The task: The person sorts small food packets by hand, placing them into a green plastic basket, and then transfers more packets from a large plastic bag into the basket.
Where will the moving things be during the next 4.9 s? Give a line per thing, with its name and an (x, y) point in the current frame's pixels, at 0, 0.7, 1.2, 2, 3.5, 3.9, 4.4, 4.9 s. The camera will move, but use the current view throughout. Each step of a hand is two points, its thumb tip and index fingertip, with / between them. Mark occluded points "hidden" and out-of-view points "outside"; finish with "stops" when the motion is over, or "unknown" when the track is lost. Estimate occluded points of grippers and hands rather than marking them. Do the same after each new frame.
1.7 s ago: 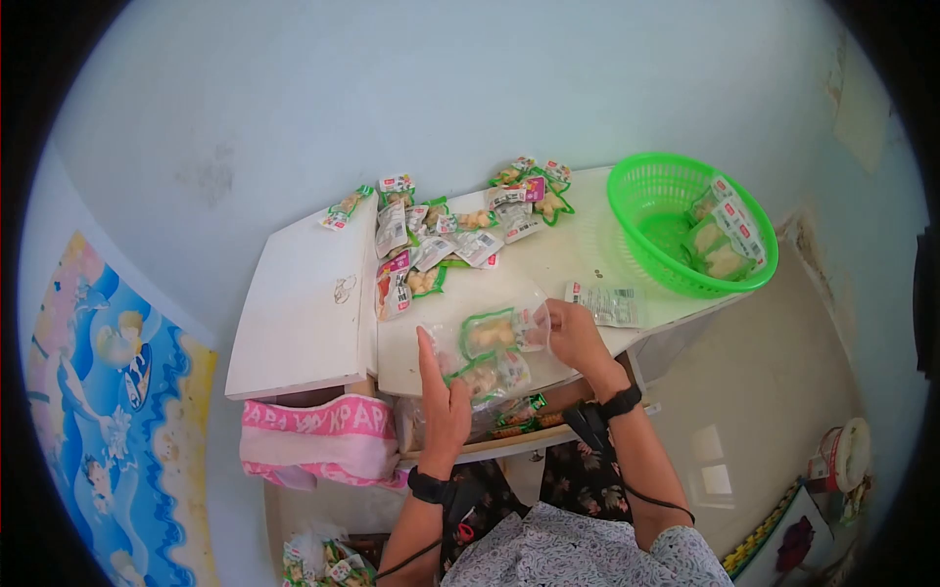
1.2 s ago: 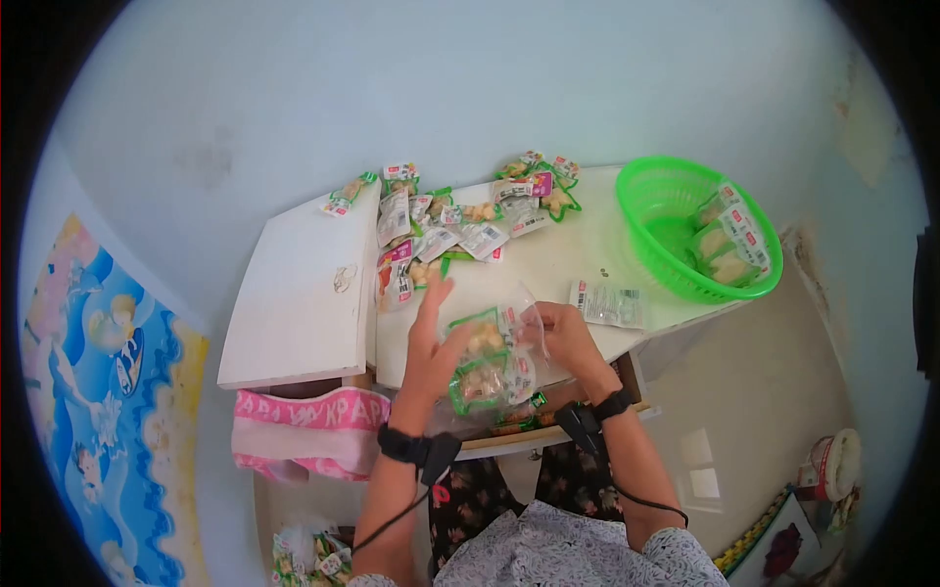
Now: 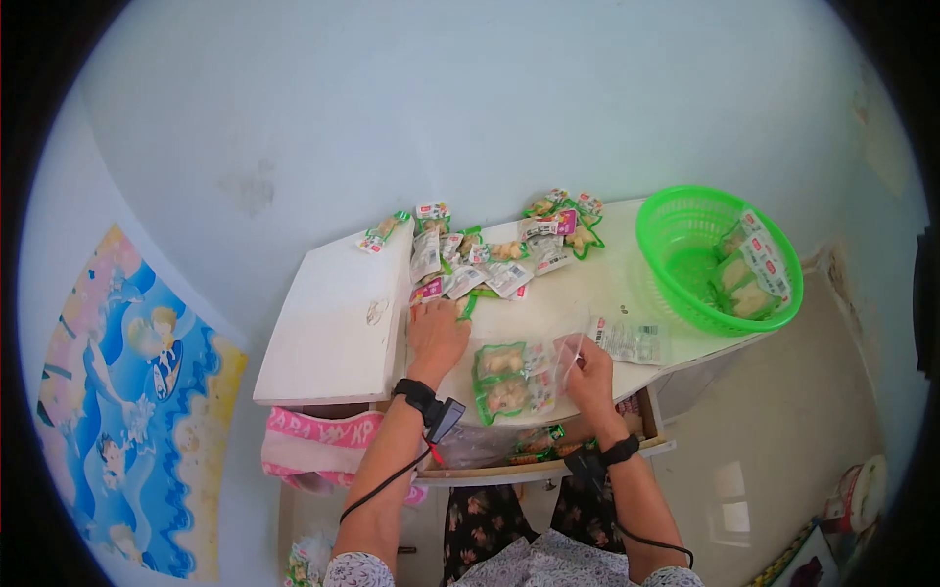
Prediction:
clear zip bag with snack packets: (521, 377) (528, 379) (545, 394) (545, 394) (518, 377) (534, 373) stops
green-edged snack packet: (458, 304) (467, 297) (516, 366) (599, 378) (513, 371) (524, 376) stops
left hand: (468, 325)/(451, 306) (468, 311)/(455, 288) (492, 376)/(485, 347) (586, 393)/(562, 367) (507, 391)/(472, 361) (487, 349)/(469, 316) (480, 255)/(463, 247) (493, 226)/(482, 212)
right hand: (560, 348)/(557, 348) (576, 341)/(571, 343) (592, 369)/(589, 359) (621, 382)/(615, 374) (541, 382)/(544, 371) (616, 353)/(616, 349) stops

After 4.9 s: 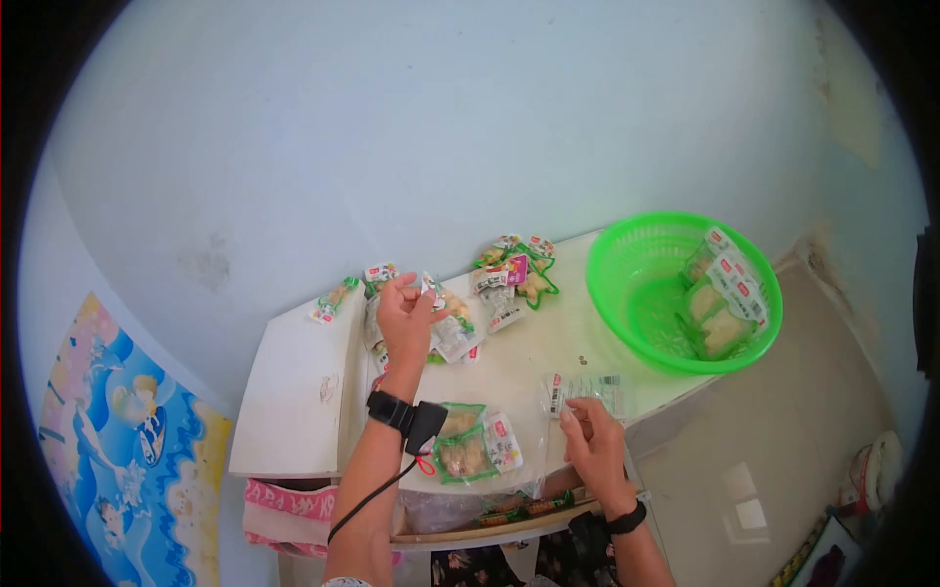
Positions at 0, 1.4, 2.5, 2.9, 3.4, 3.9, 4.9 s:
clear zip bag with snack packets: (492, 443) (492, 443) (492, 443) (501, 451) (514, 435) (518, 436) (402, 422)
green-edged snack packet: (479, 452) (479, 452) (485, 460) (487, 463) (509, 447) (515, 453) hidden
green-edged snack packet: (448, 305) (543, 520) (561, 443) (522, 423) (521, 410) (504, 415) hidden
left hand: (429, 294)/(417, 279) (521, 545)/(519, 491) (526, 438)/(519, 437) (569, 465)/(567, 464) (468, 441)/(433, 403) (487, 445)/(459, 407) (461, 463)/(398, 425)
right hand: (564, 419)/(568, 408) (578, 524)/(575, 521) (590, 445)/(584, 442) (552, 444)/(546, 424) (550, 416)/(568, 400) (567, 408)/(574, 399) (424, 395)/(375, 349)

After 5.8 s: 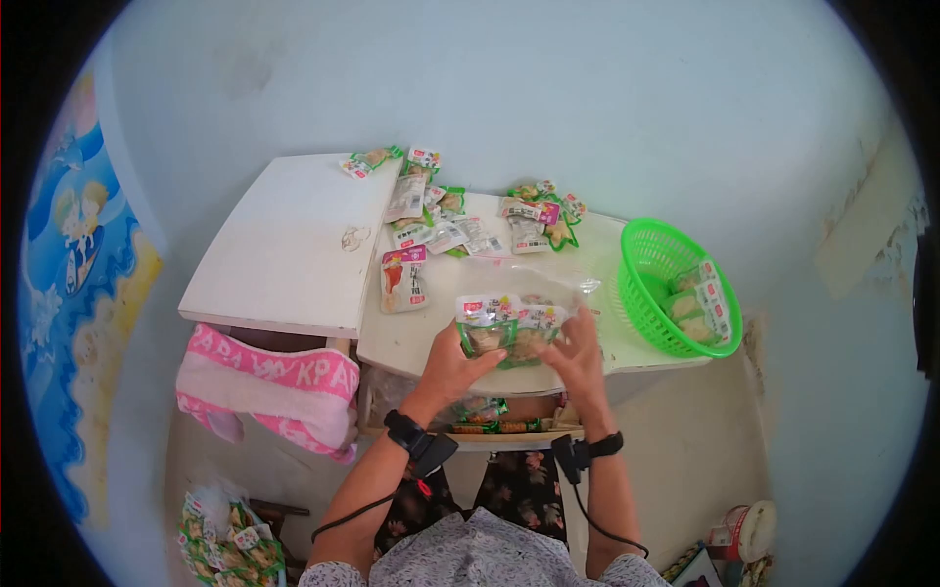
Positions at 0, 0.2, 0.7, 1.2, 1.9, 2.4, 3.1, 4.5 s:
clear zip bag with snack packets: (517, 313) (518, 322) (521, 334) (513, 341) (468, 315) (505, 344) (504, 322) (520, 328)
left hand: (503, 355)/(491, 322) (501, 362)/(488, 326) (496, 368)/(478, 320) (504, 377)/(499, 325) (490, 368)/(469, 295) (482, 358)/(479, 324) (484, 311)/(490, 306) (498, 279)/(473, 290)
right hand: (537, 346)/(574, 294) (510, 357)/(536, 311) (520, 366)/(524, 329) (514, 372)/(515, 330) (513, 351)/(529, 311) (515, 356)/(519, 318) (556, 304)/(540, 300) (588, 283)/(574, 281)

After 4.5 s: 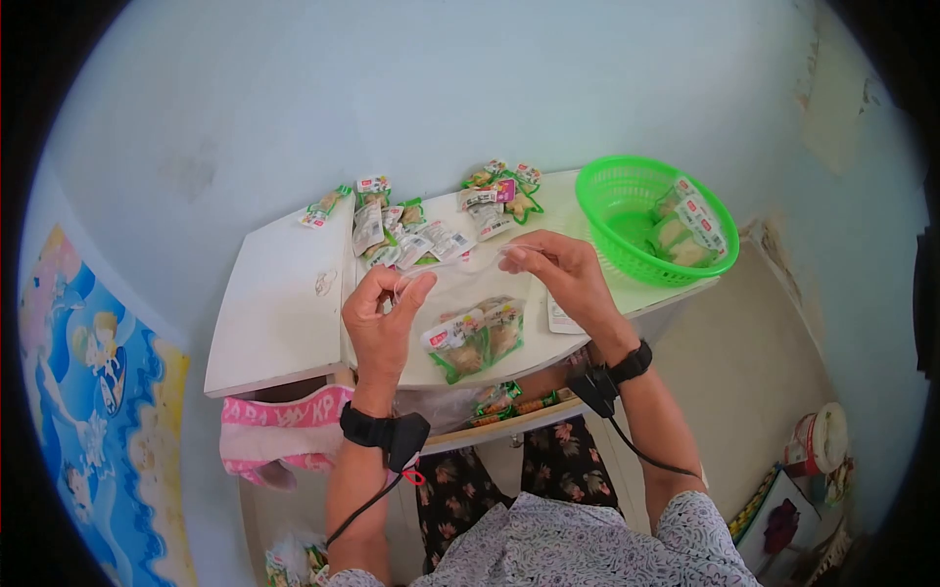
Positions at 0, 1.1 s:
left hand: (427, 279)/(408, 297) (465, 367)/(465, 339)
right hand: (516, 251)/(505, 254) (504, 350)/(504, 301)

